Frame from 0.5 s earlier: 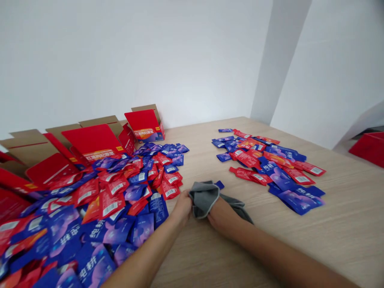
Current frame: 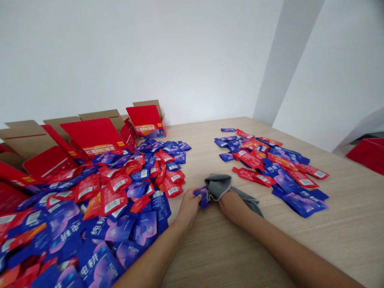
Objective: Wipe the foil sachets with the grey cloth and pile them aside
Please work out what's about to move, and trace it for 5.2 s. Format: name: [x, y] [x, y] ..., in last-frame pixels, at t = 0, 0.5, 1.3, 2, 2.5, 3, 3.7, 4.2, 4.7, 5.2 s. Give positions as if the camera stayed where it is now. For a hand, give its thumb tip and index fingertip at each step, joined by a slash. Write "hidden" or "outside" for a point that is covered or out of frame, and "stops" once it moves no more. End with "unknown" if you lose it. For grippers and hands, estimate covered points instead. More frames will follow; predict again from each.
grey cloth: [219, 187] [226, 180] [220, 189] [216, 195] [217, 186] [226, 181] [213, 194] [211, 197] [214, 186] [216, 184]
blue foil sachet: [202, 196] [207, 194] [202, 199] [198, 199] [201, 195] [205, 192] [199, 196] [204, 214] [209, 210] [205, 203]
left hand: [203, 196]/[204, 190] [205, 208]/[206, 185] [203, 191]/[205, 196] [202, 193]/[205, 195] [202, 192]/[205, 195] [201, 189]/[203, 190] [206, 200]/[204, 188] [205, 193]/[200, 187] [210, 204]/[212, 193] [204, 198]/[205, 187]

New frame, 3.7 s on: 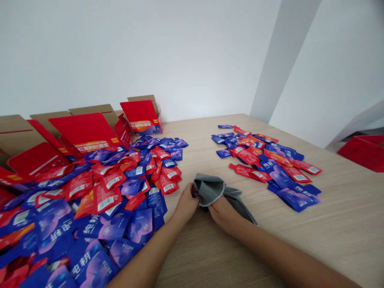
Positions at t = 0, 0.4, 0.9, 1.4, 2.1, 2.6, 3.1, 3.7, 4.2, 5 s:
grey cloth: [210, 190] [208, 193] [211, 182] [213, 180] [214, 181] [220, 184] [209, 191] [215, 185] [227, 183] [216, 190]
blue foil sachet: [196, 192] [200, 210] [205, 206] [201, 199] hidden hidden hidden hidden hidden hidden
blue foil sachet: [223, 154] [223, 154] [223, 154] [223, 154] [223, 154] [227, 151] [203, 150] [246, 164] [237, 177] [224, 197]
left hand: [202, 196]/[201, 185] [201, 189]/[197, 183] [207, 200]/[208, 189] [201, 194]/[202, 183] [197, 155]/[198, 156] [231, 155]/[228, 151] [197, 151]/[201, 155] [225, 198]/[226, 189] [221, 187]/[230, 175] [214, 193]/[218, 182]
right hand: [208, 197]/[196, 186] [207, 198]/[194, 187] [211, 193]/[198, 187] [216, 189]/[203, 180] [216, 192]/[205, 184] [215, 193]/[202, 181] [218, 183]/[209, 178] [247, 161]/[245, 156] unknown

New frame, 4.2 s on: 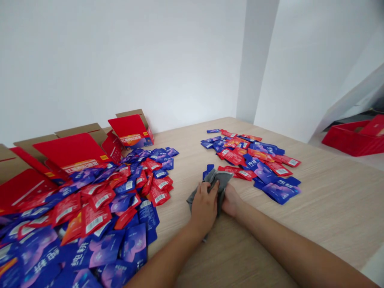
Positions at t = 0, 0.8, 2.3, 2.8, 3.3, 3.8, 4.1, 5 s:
grey cloth: [215, 186] [206, 195] [186, 187] [209, 198] [196, 195] [202, 198] [196, 193] [186, 189]
blue foil sachet: [223, 178] [213, 200] [202, 179] [192, 194] [210, 194] [193, 187] [210, 193] [146, 152]
left hand: [210, 191]/[217, 178] [203, 197]/[207, 186] [181, 178]/[185, 169] [205, 199]/[210, 189] [200, 198]/[203, 191] [203, 199]/[208, 191] [195, 198]/[199, 188] [188, 194]/[189, 186]

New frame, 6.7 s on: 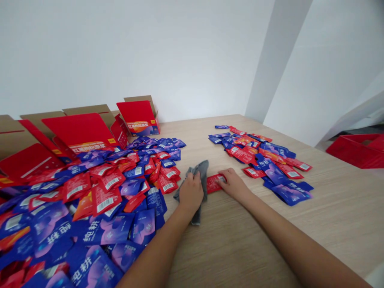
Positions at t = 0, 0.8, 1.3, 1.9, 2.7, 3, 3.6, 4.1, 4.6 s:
grey cloth: [197, 179] [202, 182] [211, 189] [197, 178] [199, 181] [204, 183] [206, 183] [193, 178] [194, 178]
red foil sachet: [214, 183] [220, 192] [199, 183] [214, 174] [214, 181] [193, 176] [197, 174] [213, 175] [95, 133]
left hand: [200, 183]/[201, 175] [205, 188]/[209, 178] [214, 198]/[218, 184] [193, 176]/[194, 165] [204, 186]/[207, 179] [210, 187]/[216, 183] [211, 190]/[213, 179] [196, 184]/[196, 175] [197, 185]/[197, 175]
right hand: [219, 179]/[218, 172] [224, 187]/[218, 180] [227, 186]/[221, 178] [230, 175]/[221, 175] [216, 189]/[214, 164] [217, 188]/[215, 164] [216, 187]/[211, 171] [220, 171]/[219, 166] [160, 143]/[161, 138]

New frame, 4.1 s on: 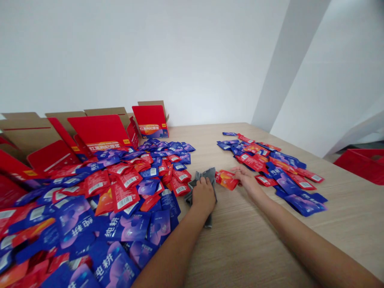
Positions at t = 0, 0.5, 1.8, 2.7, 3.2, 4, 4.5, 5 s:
grey cloth: [205, 181] [206, 181] [208, 182] [216, 188] [206, 181] [211, 183] [215, 187] [202, 181]
red foil sachet: [227, 179] [127, 133] hidden hidden hidden hidden hidden hidden
red foil sachet: [251, 162] [251, 162] [226, 194] [234, 193] [223, 180] [227, 191] [231, 196] [218, 184]
left hand: [208, 187]/[207, 178] [209, 188]/[209, 179] [208, 186]/[209, 176] [220, 195]/[223, 184] [202, 176]/[201, 167] [216, 192]/[218, 180] [218, 194]/[219, 182] [209, 187]/[210, 181]
right hand: [233, 176]/[232, 171] [179, 145]/[178, 140] [230, 195]/[234, 195] [238, 197]/[229, 190] [242, 182]/[234, 182] [231, 192]/[226, 176] [230, 194]/[224, 182] [218, 182]/[211, 178]

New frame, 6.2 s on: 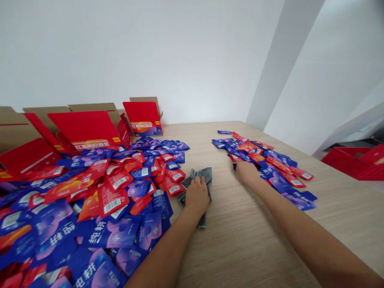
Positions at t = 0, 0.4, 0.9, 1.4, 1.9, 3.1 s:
grey cloth: [200, 181] [200, 181] [212, 188] [201, 181] stops
blue foil sachet: [236, 166] [211, 189] [203, 178] [217, 189] [216, 184] [217, 187]
left hand: [201, 188]/[203, 178] [198, 180]/[199, 172] [214, 194]/[219, 183] [204, 188]/[207, 180] [198, 180]/[200, 169] [205, 190]/[207, 180]
right hand: [238, 166]/[237, 166] [219, 199]/[211, 203] [228, 188]/[222, 187] [226, 191]/[220, 192] [224, 187]/[222, 186] [228, 189]/[218, 177]

